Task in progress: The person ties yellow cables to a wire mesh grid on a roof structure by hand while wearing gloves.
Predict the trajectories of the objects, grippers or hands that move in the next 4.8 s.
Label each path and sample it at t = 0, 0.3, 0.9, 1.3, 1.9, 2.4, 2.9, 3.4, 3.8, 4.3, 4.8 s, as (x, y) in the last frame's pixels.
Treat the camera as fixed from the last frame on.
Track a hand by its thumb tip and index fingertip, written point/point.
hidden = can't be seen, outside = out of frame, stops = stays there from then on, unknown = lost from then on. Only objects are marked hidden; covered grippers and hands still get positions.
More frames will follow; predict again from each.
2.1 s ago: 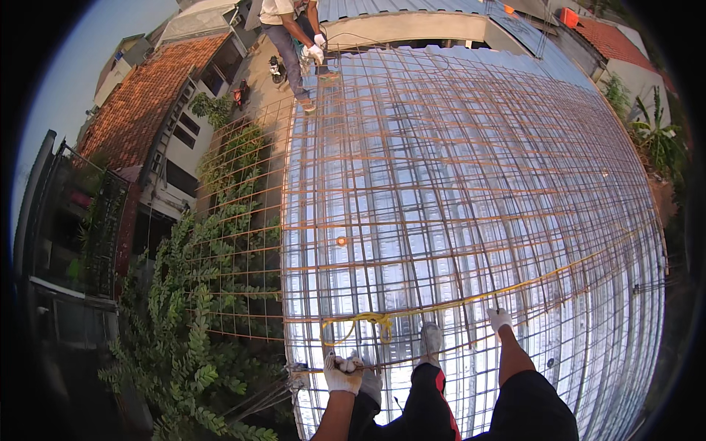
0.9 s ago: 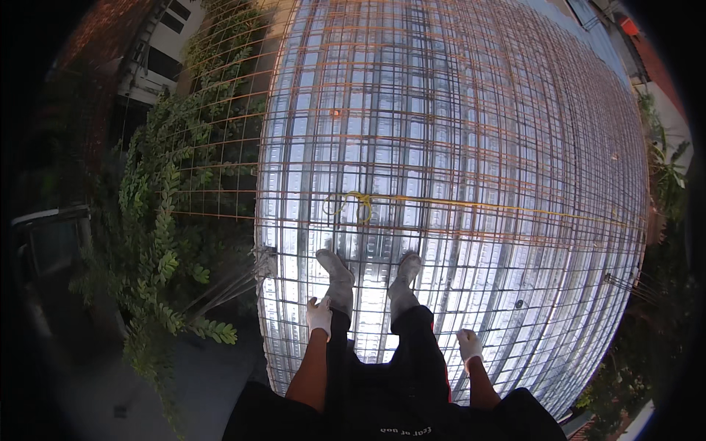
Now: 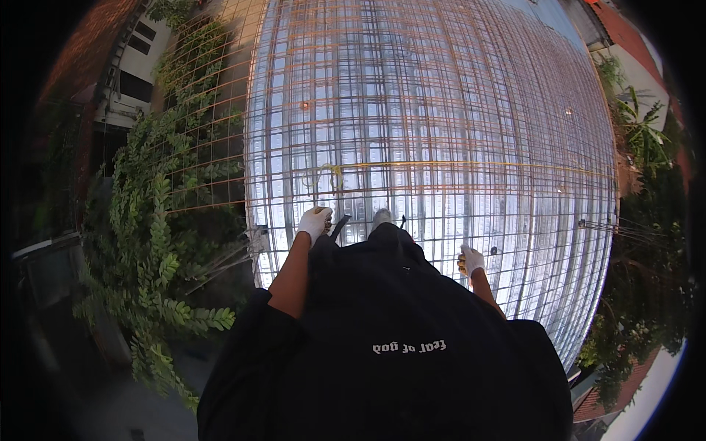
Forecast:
rusty wire mesh sheet: (392, 84) (392, 84) (392, 84) (392, 84) (392, 84) (369, 124) (373, 124) (348, 112) (352, 109) (360, 106) (352, 118)
left hand: (329, 208)/(330, 212) (269, 227)/(269, 232) (285, 202)/(287, 205) (326, 232)/(321, 232) (316, 219)/(312, 212) (324, 202)/(322, 196) (325, 206)/(322, 199) (327, 207)/(323, 201) (329, 205)/(324, 201) (342, 194)/(338, 191) (368, 204)/(364, 200)
right hand: (463, 246)/(460, 251) (415, 270)/(417, 275) (404, 248)/(410, 253) (426, 222)/(426, 225) (343, 169)/(344, 166) (342, 167)/(342, 166) (343, 164)/(343, 160) (340, 165)/(342, 162) (340, 167)/(342, 164) (340, 160)/(341, 157) (338, 166)/(340, 164)

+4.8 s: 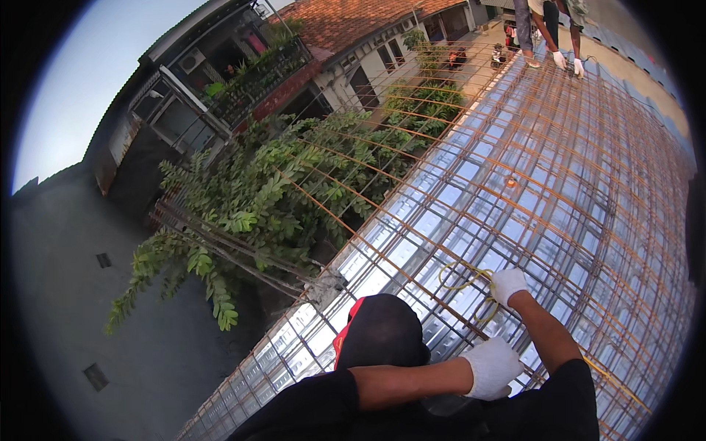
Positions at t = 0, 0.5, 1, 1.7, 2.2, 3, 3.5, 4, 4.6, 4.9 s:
yellow cable: (485, 280) (485, 280) (485, 280) (497, 303) (494, 287) (498, 284) (494, 284) (495, 285) (503, 288) (501, 287)
rusty wire mesh sheet: (579, 209) (587, 213) (605, 228) (555, 211) stops
left hand: (501, 387)/(501, 374) (501, 384)/(497, 372) (514, 388)/(514, 373) (493, 295)/(497, 285) (492, 274)/(489, 270) (489, 283)/(484, 272) (497, 272)/(494, 271) (500, 279)/(493, 275) (507, 283)/(497, 281) (499, 285)/(496, 279)
right hand: (497, 288)/(501, 287) (496, 297)/(504, 286) (502, 284)/(507, 280) (506, 318)/(506, 318) (499, 294)/(499, 292) (502, 279)/(508, 278) (505, 277)/(508, 275) (500, 285)/(504, 278) (508, 288)/(510, 276) (508, 286)/(510, 279)

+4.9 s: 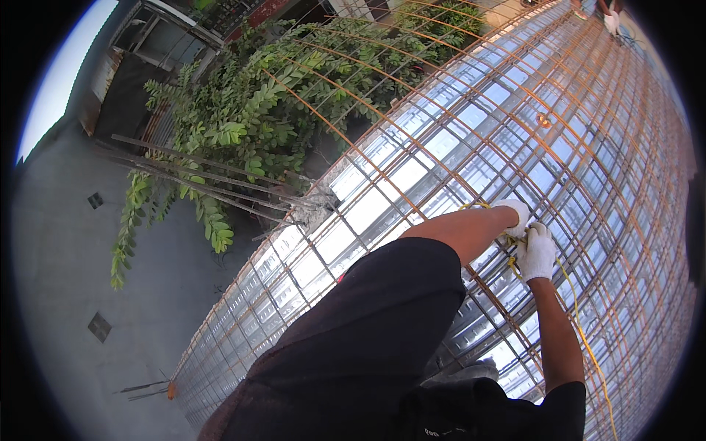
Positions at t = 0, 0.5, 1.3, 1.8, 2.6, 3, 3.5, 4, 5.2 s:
yellow cable: (518, 240) (539, 244) (521, 248) (522, 242) (515, 239) (515, 235) (511, 228) (501, 223) (520, 246)
left hand: (517, 238)/(514, 228) (521, 235)/(524, 228) (513, 234)/(508, 228) (523, 13)/(508, 24) (508, 236)/(519, 224) (512, 243)/(509, 235) (511, 236)/(505, 229) (464, 62)/(467, 77) (493, 301)/(504, 277)
right hand: (527, 243)/(531, 235) (542, 257)/(539, 248) (548, 238)/(553, 232) (568, 251)/(577, 244) (547, 248)/(547, 243) (549, 246)/(548, 239) (542, 247)/(544, 240) (526, 247)/(530, 239) (559, 262)/(567, 260)

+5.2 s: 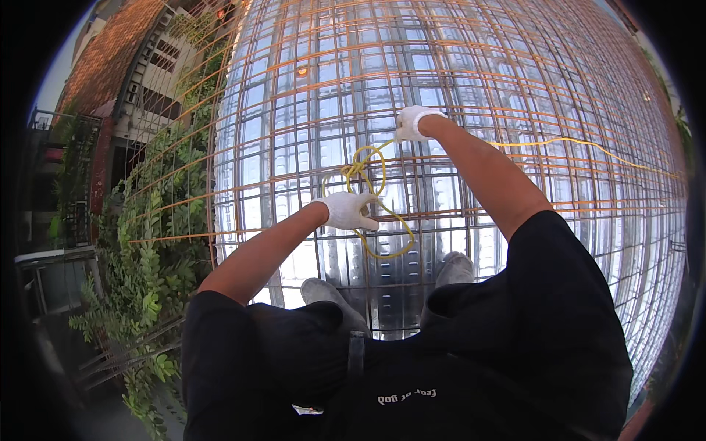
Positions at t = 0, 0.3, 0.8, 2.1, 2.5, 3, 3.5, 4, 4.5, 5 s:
yellow cable: (359, 168) (366, 178) (351, 168) (359, 172) (341, 181) (339, 192) (344, 199) (342, 199) (353, 184) (353, 185)
left hand: (375, 223)/(370, 200) (373, 189)/(362, 179) (300, 36)/(295, 41) (389, 272)/(384, 266) (377, 269)/(378, 256) (365, 249)/(356, 241) (308, 216)/(304, 213) (323, 212)/(317, 207) (346, 193)/(340, 195) (327, 184)/(313, 193)
right hand: (397, 139)/(405, 129) (365, 159)/(374, 152) (410, 138)/(413, 128) (344, 154)/(344, 150) (338, 171)/(336, 168) (347, 186)/(345, 182) (345, 188)/(344, 178) (349, 199)/(351, 189) (328, 177)/(337, 177) (324, 155)/(318, 137)

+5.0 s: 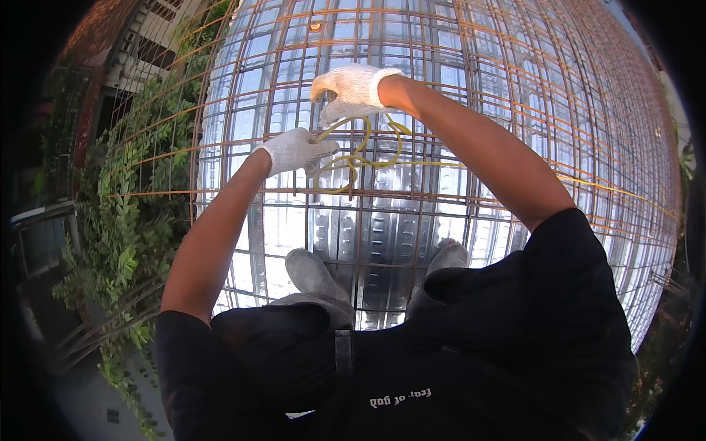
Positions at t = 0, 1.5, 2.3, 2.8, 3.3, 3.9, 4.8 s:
yellow cable: (359, 154) (361, 167) (358, 186) (354, 183) (300, 139) (315, 140) (337, 149)
left hand: (329, 150)/(311, 157) (310, 134)/(296, 161) (269, 108)/(257, 102) (345, 206)/(353, 183) (266, 129)/(269, 145) (285, 154)/(277, 162) unknown
right hand: (333, 117)/(328, 96) (245, 39)/(242, 55) (279, 159)/(266, 151) (380, 190)/(380, 180) (342, 109)/(351, 130) (345, 155)/(351, 155) outside/(382, 14)

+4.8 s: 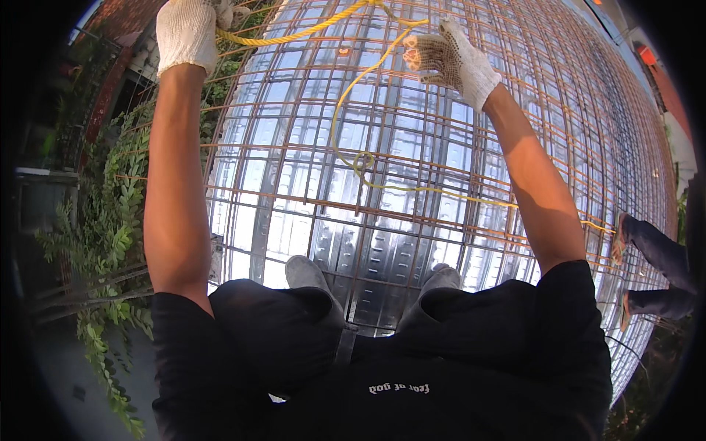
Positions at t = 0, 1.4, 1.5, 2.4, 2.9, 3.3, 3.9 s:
yellow cable: (359, 160) (363, 168) (371, 169) (336, 167) (327, 178) (343, 182) (479, 142)
left hand: outside/(208, 1) (301, 155)/(282, 159) (311, 153)/(293, 142) unknown
right hand: (432, 30)/(411, 50) (344, 110)/(343, 119) (350, 61)/(337, 73) (401, 191)/(392, 180) (402, 190)/(404, 176) (393, 181)/(399, 180) unknown

